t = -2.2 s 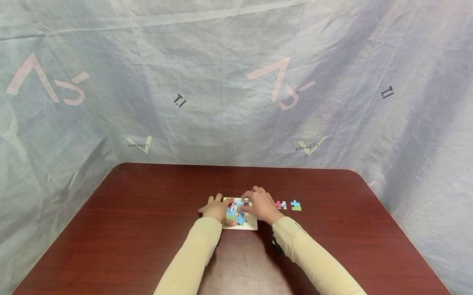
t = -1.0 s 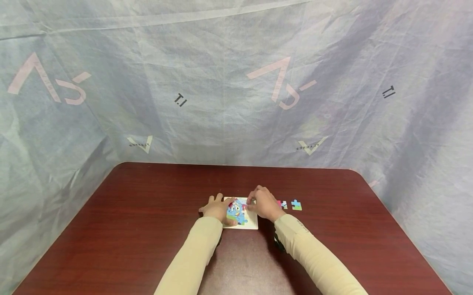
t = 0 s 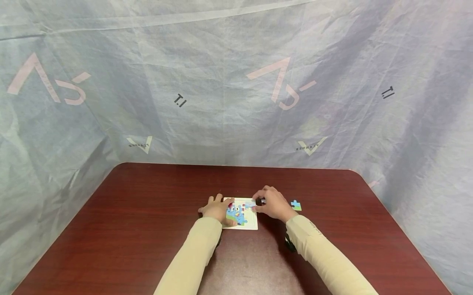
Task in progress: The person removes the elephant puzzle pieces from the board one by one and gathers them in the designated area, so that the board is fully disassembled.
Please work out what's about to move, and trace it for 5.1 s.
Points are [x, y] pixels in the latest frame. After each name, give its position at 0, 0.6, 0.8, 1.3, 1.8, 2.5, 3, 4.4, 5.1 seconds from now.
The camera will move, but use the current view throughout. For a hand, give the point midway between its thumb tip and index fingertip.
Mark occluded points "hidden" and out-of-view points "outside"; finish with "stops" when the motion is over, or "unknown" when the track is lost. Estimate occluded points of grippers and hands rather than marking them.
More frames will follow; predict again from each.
pale blue and pink edge puzzle piece: [250, 205] [250, 205] [250, 205] [254, 202] [263, 207] [268, 217] [268, 217] hidden hidden
right hand: [255, 206] [253, 207] [253, 207] [258, 203] [267, 210] [272, 218] [271, 216] [248, 212] [244, 214]

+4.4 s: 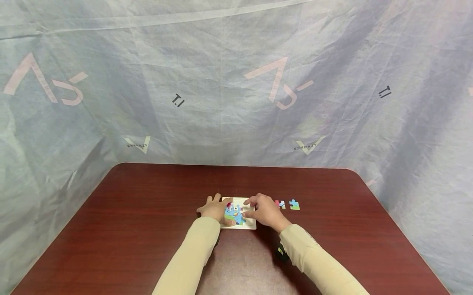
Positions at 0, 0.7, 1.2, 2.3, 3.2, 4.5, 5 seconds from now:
elephant face puzzle piece: [238, 210] [238, 210] [238, 210] [243, 207] [249, 204] [279, 213] [282, 218]
right hand: [246, 211] [243, 214] [244, 214] [248, 211] [253, 207] [283, 214] [287, 220]

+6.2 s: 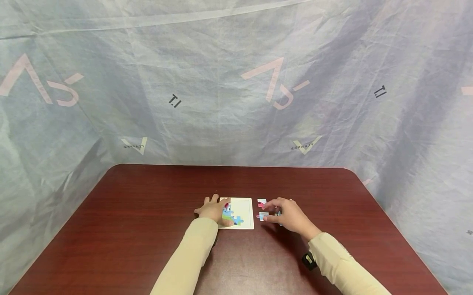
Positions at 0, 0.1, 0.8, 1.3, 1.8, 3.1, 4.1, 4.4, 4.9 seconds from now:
right hand: [266, 214] [264, 214] [253, 215] [246, 219] [241, 222] [246, 218] stops

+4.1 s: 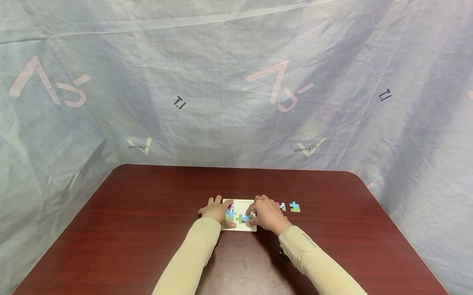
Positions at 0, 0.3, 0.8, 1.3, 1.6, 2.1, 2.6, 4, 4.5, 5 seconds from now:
green and blue edge puzzle piece: [242, 219] [242, 219] [243, 218] [243, 218] [243, 218] [247, 210] [264, 206] [297, 221] stops
right hand: [249, 221] [249, 222] [249, 222] [249, 221] [249, 221] [253, 214] [269, 208] [302, 223] [301, 220] [287, 211]

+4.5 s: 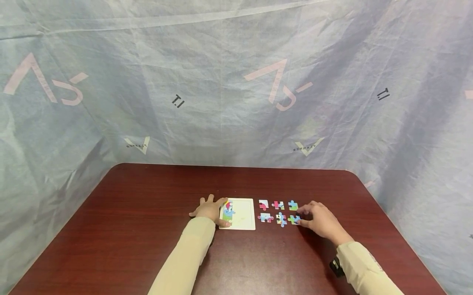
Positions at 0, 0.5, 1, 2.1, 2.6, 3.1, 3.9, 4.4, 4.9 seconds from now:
yellow and pink corner puzzle piece: [228, 205] [228, 205] [228, 205] [228, 205] [228, 205] [229, 203] [234, 207] [238, 210] [238, 210]
right hand: [300, 219] [286, 209] [269, 210] [241, 207] [234, 208] [234, 209] [240, 209] [242, 212] [243, 213]

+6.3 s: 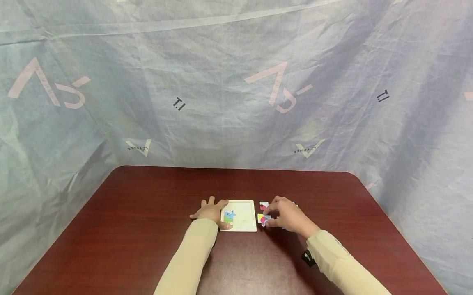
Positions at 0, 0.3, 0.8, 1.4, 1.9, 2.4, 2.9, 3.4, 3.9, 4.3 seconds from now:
yellow and pink corner puzzle piece: [263, 220] [267, 226] [269, 232] [268, 234] [268, 234] [268, 234] [268, 234] [268, 234] hidden hidden
right hand: [268, 221] [272, 227] [274, 233] [273, 226] [263, 212] [253, 210] [242, 211] [236, 214] stops

